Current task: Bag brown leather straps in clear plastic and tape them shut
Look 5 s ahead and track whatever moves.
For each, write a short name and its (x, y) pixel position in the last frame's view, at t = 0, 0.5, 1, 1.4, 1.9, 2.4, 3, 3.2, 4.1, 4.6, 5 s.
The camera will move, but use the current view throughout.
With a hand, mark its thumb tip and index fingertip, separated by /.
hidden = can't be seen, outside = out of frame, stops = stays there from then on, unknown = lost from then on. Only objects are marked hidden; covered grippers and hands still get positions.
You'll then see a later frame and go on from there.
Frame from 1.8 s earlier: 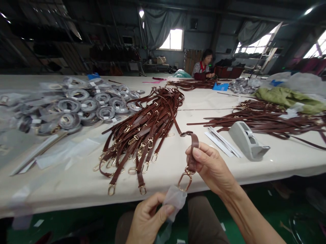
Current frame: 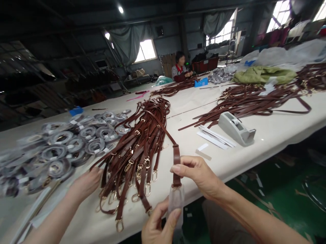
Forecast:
brown leather strap with gold buckle: (176, 149) (177, 151) (171, 155) (162, 166) (168, 164) (153, 146) (155, 151) (153, 156) (153, 144) (147, 147) (155, 155)
clear plastic sleeve: hidden (177, 199) (169, 222) (168, 218) (172, 218) (172, 221) (173, 225) (173, 227) (165, 204) (161, 191) (167, 201)
right hand: (174, 166)/(178, 175) (175, 177)/(179, 185) (171, 161)/(167, 172) (163, 204)/(157, 214) (168, 184)/(160, 190) (146, 169)/(141, 189) (145, 190)/(134, 200) (146, 194)/(135, 203) (142, 157)/(133, 162) (133, 176)/(126, 175) (148, 176)/(139, 174)

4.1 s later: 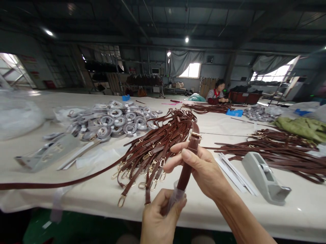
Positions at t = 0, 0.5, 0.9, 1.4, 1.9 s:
brown leather strap with gold buckle: (194, 144) (188, 144) (186, 154) (189, 144) (185, 148)
clear plastic sleeve: (174, 201) (178, 186) (180, 197) (176, 208) (175, 204)
left hand: (185, 199)/(180, 204) (188, 187)/(182, 189) (184, 190)/(184, 191) (182, 201)/(178, 205) (182, 196)/(177, 195)
right hand: (184, 149)/(174, 150) (175, 159)/(166, 157) (179, 167)/(168, 162) (180, 149)/(174, 153) (174, 155)/(167, 162)

